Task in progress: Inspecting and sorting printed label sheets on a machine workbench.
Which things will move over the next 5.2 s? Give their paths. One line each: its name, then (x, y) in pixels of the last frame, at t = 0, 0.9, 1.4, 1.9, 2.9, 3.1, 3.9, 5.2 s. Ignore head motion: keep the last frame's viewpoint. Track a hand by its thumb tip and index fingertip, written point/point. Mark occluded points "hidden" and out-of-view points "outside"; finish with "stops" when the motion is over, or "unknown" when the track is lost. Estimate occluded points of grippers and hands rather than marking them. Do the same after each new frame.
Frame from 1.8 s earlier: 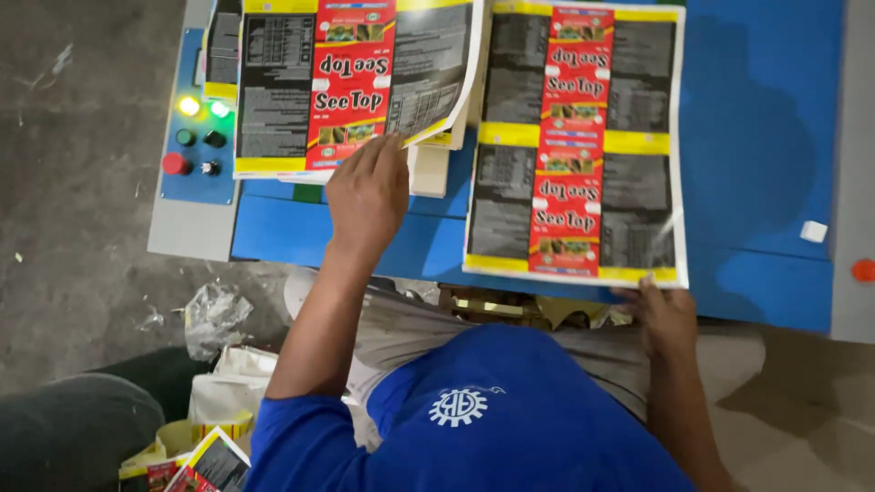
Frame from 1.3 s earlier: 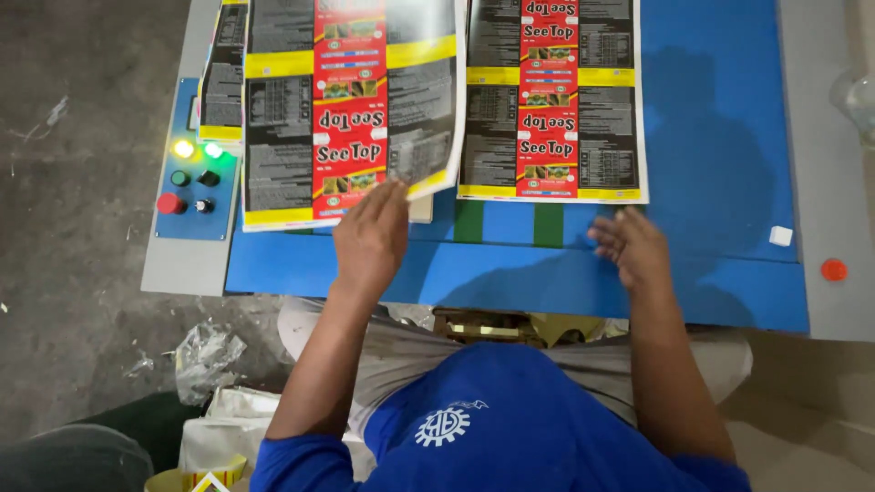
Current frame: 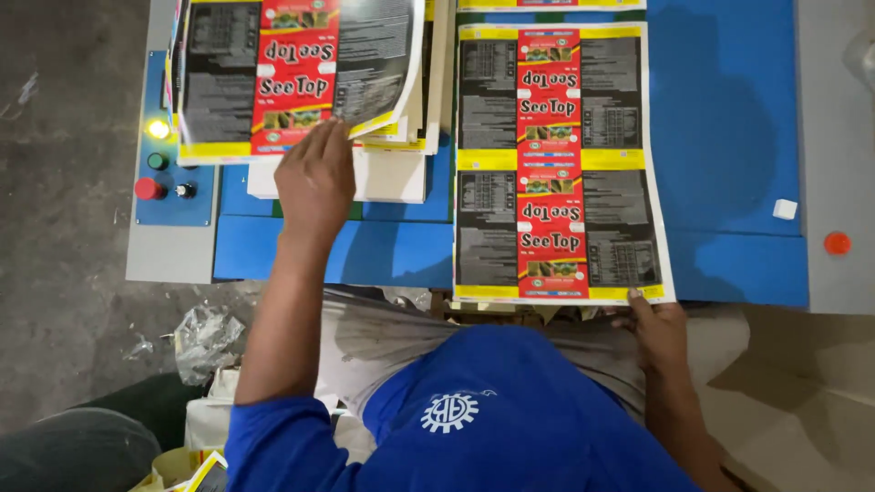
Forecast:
printed See Top label sheet: (552, 161) (580, 31) (580, 31) (580, 31) hidden hidden hidden hidden
printed See Top label sheet: (298, 48) (372, 92) (504, 121) (561, 171) (558, 27) (558, 27) (558, 27) hidden
printed See Top label sheet: hidden (213, 44) (213, 44) (298, 46) (358, 72) (415, 100) (565, 174) (559, 16)
printed See Top label sheet: hidden hidden hidden hidden (211, 43) (211, 43) (313, 46) (428, 98)
left hand: (345, 142)/(343, 125) (476, 244)/(482, 220) (379, 136)/(376, 111) (340, 145)/(339, 125) (449, 224)/(455, 195) (502, 261)/(507, 224) (359, 162)/(357, 134) (498, 247)/(495, 209)
right hand: (632, 290)/(630, 287) (547, 245)/(539, 220) (622, 260)/(614, 257) (647, 301)/(642, 293) (555, 242)/(551, 217) (542, 233)/(537, 216) (649, 300)/(649, 289) (560, 232)/(562, 216)

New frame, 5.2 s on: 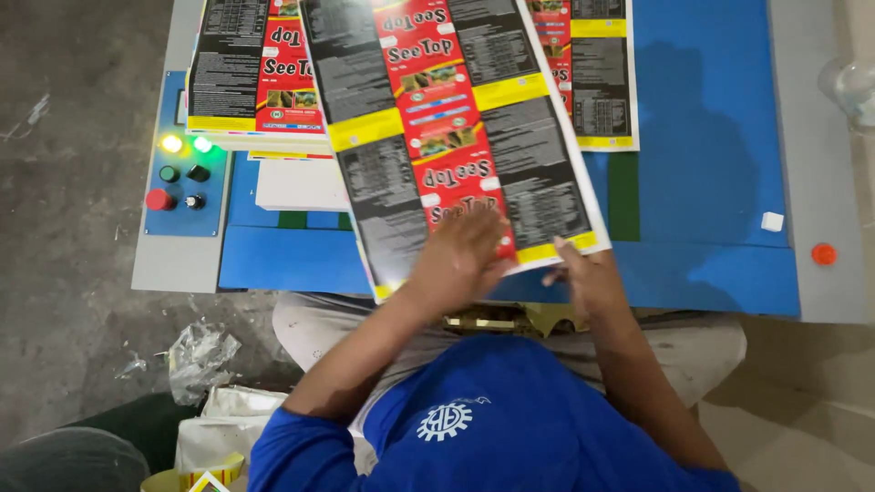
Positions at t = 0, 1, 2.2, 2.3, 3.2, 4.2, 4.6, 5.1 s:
printed See Top label sheet: (437, 112) (544, 165) (604, 50) (604, 50) hidden hidden hidden hidden
printed See Top label sheet: (257, 52) (335, 55) (482, 124) (512, 131) (546, 135) (589, 26) (589, 26) hidden
printed See Top label sheet: hidden (295, 43) (295, 43) (295, 43) (336, 54) (455, 118) (561, 155) (546, 166)
printed See Top label sheet: hidden hidden hidden hidden (295, 39) (295, 39) (295, 39) (352, 53)
left hand: (501, 257)/(498, 219) (381, 162)/(377, 156) (422, 167)/(415, 142) (389, 146)/(372, 114) (389, 178)/(388, 171) (456, 193)/(450, 168) (378, 166)/(350, 125) (386, 163)/(386, 157)
right hand: (561, 243)/(563, 228) (617, 287)/(619, 290) (601, 255)/(595, 254) (619, 269)/(614, 266) (619, 254)/(616, 251) (588, 242)/(582, 236) (653, 295)/(651, 285) (621, 296)/(620, 290)

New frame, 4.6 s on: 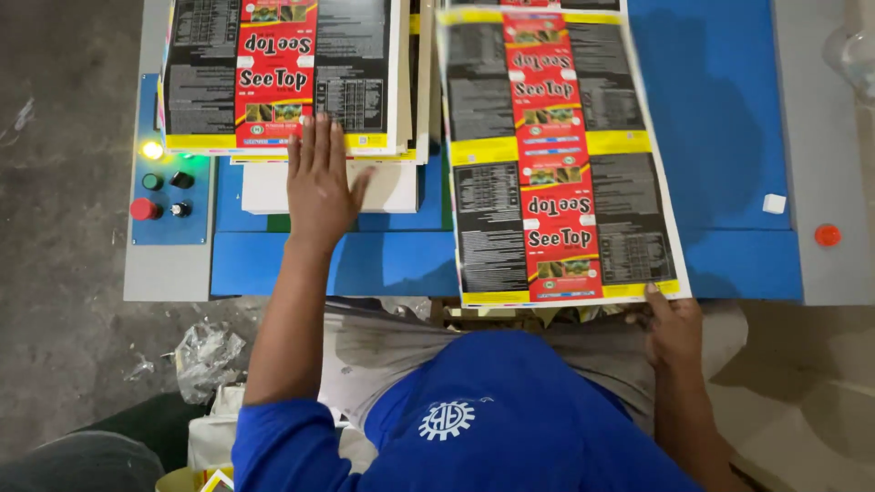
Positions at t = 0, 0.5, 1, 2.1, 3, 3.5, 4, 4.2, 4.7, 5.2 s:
printed See Top label sheet: (552, 146) (538, 158) (531, 74) (528, 5) hidden hidden hidden hidden hidden hidden
printed See Top label sheet: (279, 44) (315, 60) (309, 55) (544, 157) (531, 82) (575, 29) (575, 29) (575, 29) (575, 29) hidden
printed See Top label sheet: hidden (183, 68) (183, 68) (280, 44) (316, 55) (398, 106) (536, 134) (551, 164) (521, 149) outside
printed See Top label sheet: hidden hidden hidden hidden (191, 61) (191, 61) (191, 61) (277, 42) (282, 55) (253, 91)
left hand: (365, 165)/(334, 125) (371, 164)/(371, 158) (387, 192)/(387, 178) (366, 168)/(328, 123) (377, 179)/(375, 167) (493, 254)/(502, 226) (366, 142)/(330, 103) (358, 156)/(339, 122) (360, 169)/(361, 162) (396, 214)/(394, 193)
right hand: (650, 285)/(648, 276) (617, 287)/(617, 281) (615, 206)/(612, 194) (637, 286)/(635, 276) (611, 206)/(610, 194) (537, 238)/(530, 224) (638, 267)/(639, 259) (644, 290)/(645, 277) (616, 260)/(616, 253) (599, 207)/(604, 192)

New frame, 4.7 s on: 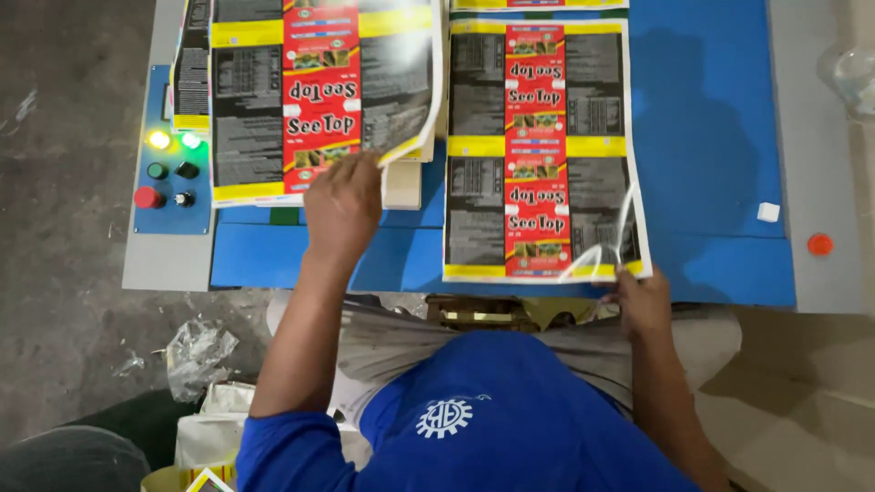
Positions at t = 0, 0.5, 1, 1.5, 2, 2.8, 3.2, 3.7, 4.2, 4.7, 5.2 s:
printed See Top label sheet: (536, 146) outside outside outside outside hidden hidden hidden hidden hidden hidden
printed See Top label sheet: (323, 44) (305, 70) (421, 131) (556, 170) (538, 161) outside outside outside outside hidden hidden
printed See Top label sheet: (191, 61) (191, 61) (191, 61) (191, 61) (308, 27) (368, 89) (449, 132) (552, 176) (538, 124) (531, 26) (531, 26)
printed See Top label sheet: hidden hidden hidden hidden outside outside outside (293, 7) (329, 48) (345, 90) (446, 138)
left hand: (371, 169)/(372, 163) (404, 214)/(404, 194) (490, 259)/(488, 227) (371, 149)/(330, 99) (351, 152)/(352, 149) (453, 240)/(455, 221) (445, 213)/(446, 194) (344, 154)/(335, 131) (378, 187)/(382, 176) (450, 227)/(448, 213) (359, 140)/(351, 120)
right hand: (618, 268)/(619, 261) (602, 215)/(608, 200) (546, 244)/(539, 236) (642, 295)/(639, 287) (615, 283)/(611, 276) (538, 232)/(533, 212) (577, 251)/(569, 246) (637, 306)/(631, 299) (614, 234)/(608, 230) (557, 239)/(553, 217) (582, 251)/(579, 248)

